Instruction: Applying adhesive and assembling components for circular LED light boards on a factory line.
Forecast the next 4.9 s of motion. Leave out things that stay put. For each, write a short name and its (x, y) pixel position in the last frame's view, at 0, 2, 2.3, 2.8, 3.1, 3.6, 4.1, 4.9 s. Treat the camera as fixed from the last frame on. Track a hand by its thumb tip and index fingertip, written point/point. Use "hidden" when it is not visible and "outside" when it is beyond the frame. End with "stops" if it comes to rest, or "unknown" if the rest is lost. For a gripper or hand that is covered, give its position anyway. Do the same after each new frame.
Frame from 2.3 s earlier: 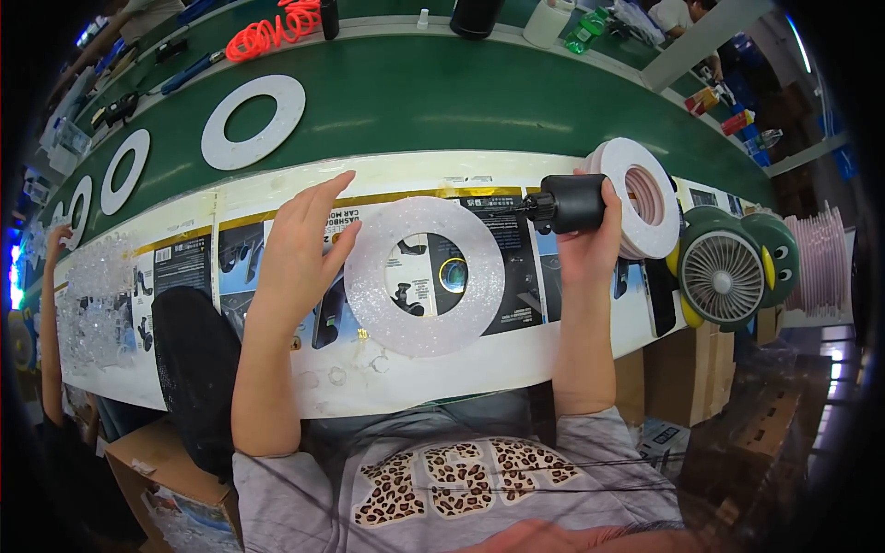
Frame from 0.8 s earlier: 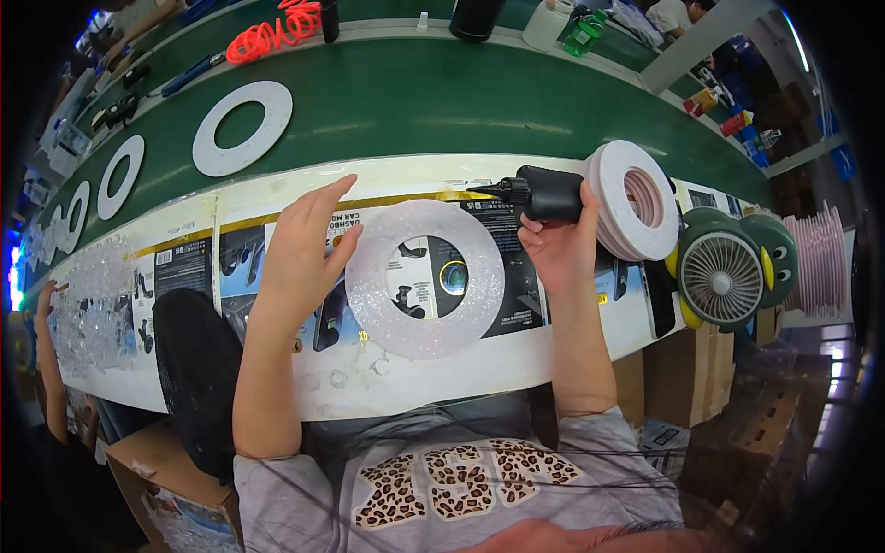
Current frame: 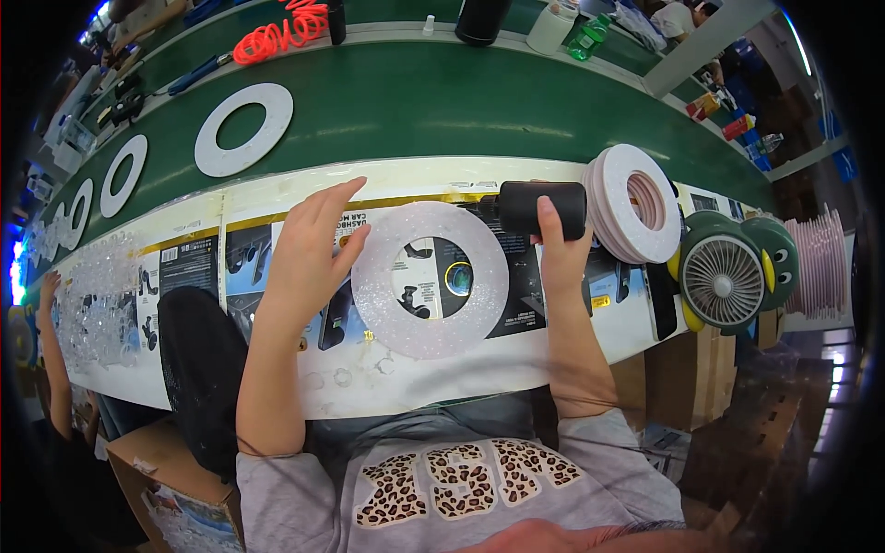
black glue bottle with nozzle: (536, 209) (523, 223) (518, 225) (516, 225) (514, 224) (516, 224) (524, 216) (440, 180)
right hand: (543, 200)/(540, 190) (521, 217)/(519, 200) (515, 220)/(512, 203) (514, 219)/(509, 204) (513, 220)/(509, 205) (513, 220)/(509, 207) (519, 211)/(524, 196) (427, 203)/(449, 165)

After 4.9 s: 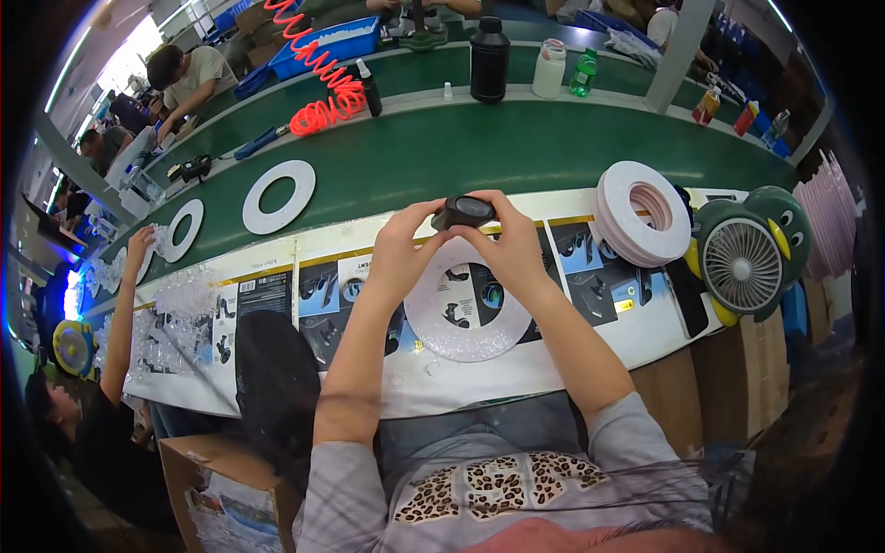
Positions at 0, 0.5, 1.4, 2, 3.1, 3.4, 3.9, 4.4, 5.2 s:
black glue bottle with nozzle: (465, 213) (459, 228) stops
left hand: (449, 236)/(443, 202) (441, 241)/(438, 217) (438, 243)/(436, 221) (436, 243)/(436, 221) (439, 246)/(433, 225) (440, 245)/(435, 226) (442, 245)/(437, 224) (448, 252)/(440, 230) (449, 252)/(440, 231)

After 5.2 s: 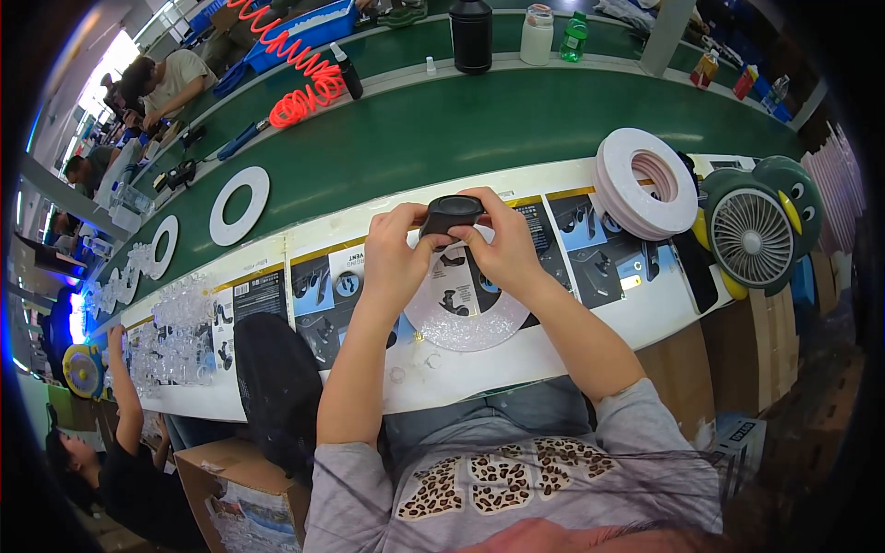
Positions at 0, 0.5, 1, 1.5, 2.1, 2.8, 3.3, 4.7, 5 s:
black glue bottle with nozzle: (449, 217) (452, 216) (453, 215) (453, 215) (442, 226) (441, 228) (440, 229) (431, 233) (431, 234)

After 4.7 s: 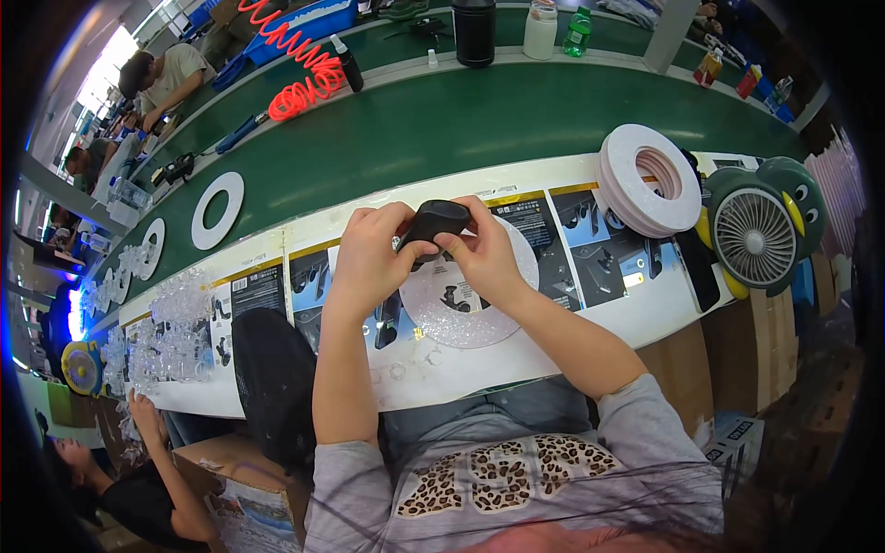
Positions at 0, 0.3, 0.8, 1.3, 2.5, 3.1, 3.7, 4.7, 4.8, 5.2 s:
black glue bottle with nozzle: (433, 228) (433, 228) (432, 228) (431, 232) (442, 226) (474, 203) (440, 234) (436, 240) (436, 241) (452, 227)
left hand: (430, 250)/(411, 224) (431, 246)/(412, 225) (430, 252)/(410, 224) (427, 256)/(408, 230) (418, 220)/(406, 210) (332, 187)/(348, 187) (421, 164)/(463, 176) (409, 176)/(442, 201) (409, 177)/(443, 201) (404, 162)/(432, 175)
right hand: (434, 237)/(441, 212) (434, 237)/(440, 212) (434, 237)/(441, 209) (431, 242)/(438, 216) (443, 227)/(449, 202) (501, 162)/(474, 171) (450, 170)/(425, 183) (444, 188)/(411, 184) (443, 188)/(409, 187) (475, 168)/(445, 184)

